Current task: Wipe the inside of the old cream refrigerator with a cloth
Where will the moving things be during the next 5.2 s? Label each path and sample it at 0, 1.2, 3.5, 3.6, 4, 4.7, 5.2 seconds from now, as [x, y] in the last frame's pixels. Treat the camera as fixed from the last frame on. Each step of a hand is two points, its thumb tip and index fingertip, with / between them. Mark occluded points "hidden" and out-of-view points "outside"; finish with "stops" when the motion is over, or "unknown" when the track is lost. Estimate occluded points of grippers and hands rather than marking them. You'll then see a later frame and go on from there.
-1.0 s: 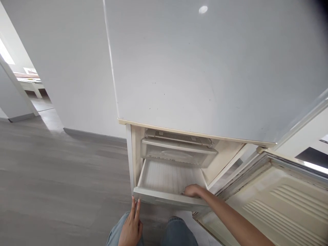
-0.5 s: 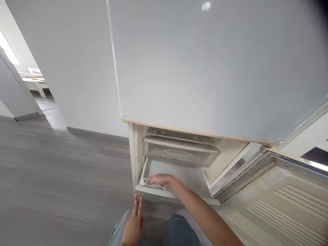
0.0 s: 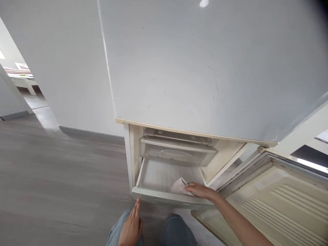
white cleaning cloth: [180, 187] [146, 187] [185, 194] [193, 189] [201, 171] [144, 167] [176, 175]
right hand: [185, 187]/[188, 191] [144, 201]/[139, 189] [198, 189]/[192, 188] [205, 188]/[200, 187] [190, 168]/[202, 167] [145, 176]/[140, 167] [180, 181]/[172, 171]

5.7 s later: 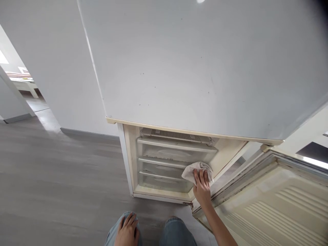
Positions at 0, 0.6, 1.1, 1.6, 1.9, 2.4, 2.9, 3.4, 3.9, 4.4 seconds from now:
white cleaning cloth: [197, 172] [184, 181] [164, 172] [157, 178] [143, 172] [166, 182] [177, 193] [164, 186] [162, 198] [162, 214]
clear plastic freezer drawer: [166, 183] [166, 183] [166, 183] [166, 183] [166, 183] [166, 183] [166, 183] [166, 183] [167, 190] [166, 193]
left hand: [135, 230]/[139, 222] [134, 229]/[138, 222] [134, 230]/[139, 223] [135, 230]/[140, 223] [135, 230]/[140, 223] [133, 231]/[138, 224] [135, 229]/[139, 222] [135, 229]/[140, 222] [135, 231]/[139, 222] [133, 215]/[129, 199]
right hand: [196, 183]/[195, 172] [185, 191]/[183, 179] [162, 180]/[159, 169] [160, 187]/[153, 177] [144, 183]/[139, 174] [171, 190]/[162, 181] [178, 187]/[176, 187] [170, 182]/[167, 182] [168, 192]/[168, 193] [168, 207]/[170, 209]

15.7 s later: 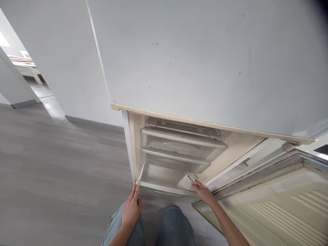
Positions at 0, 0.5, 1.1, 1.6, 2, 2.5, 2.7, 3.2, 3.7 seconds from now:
white cleaning cloth: [189, 182] [179, 188] [147, 186] [181, 192] [188, 188] [196, 183] [195, 179] [191, 177] [172, 176]
clear plastic freezer drawer: [168, 182] [168, 182] [168, 182] [168, 182] [168, 181] [170, 176] [170, 174] stops
left hand: [137, 198]/[138, 183] [138, 197]/[133, 183] [138, 197]/[131, 182] [140, 199]/[134, 184] [142, 198]/[135, 185] [149, 187]/[143, 175] [149, 182]/[144, 170] [144, 189]/[143, 179] [138, 218]/[142, 211]
right hand: [195, 182]/[194, 183] [174, 197]/[172, 192] [149, 200]/[144, 197] [184, 202]/[178, 198] unknown

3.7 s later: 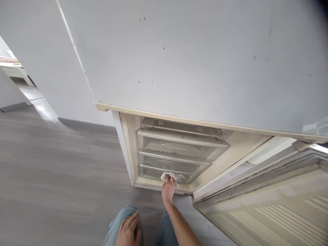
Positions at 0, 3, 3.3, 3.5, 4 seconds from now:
white cleaning cloth: [172, 178] [153, 159] [140, 133] [140, 133] [147, 171]
left hand: [137, 226]/[141, 218] [139, 224]/[145, 220] [136, 223]/[143, 220] [138, 224]/[145, 220] [138, 185]/[126, 171]
right hand: [167, 182]/[166, 174] [155, 159]/[163, 149] [131, 131]/[138, 117] [131, 131]/[135, 117] [150, 161]/[144, 148]

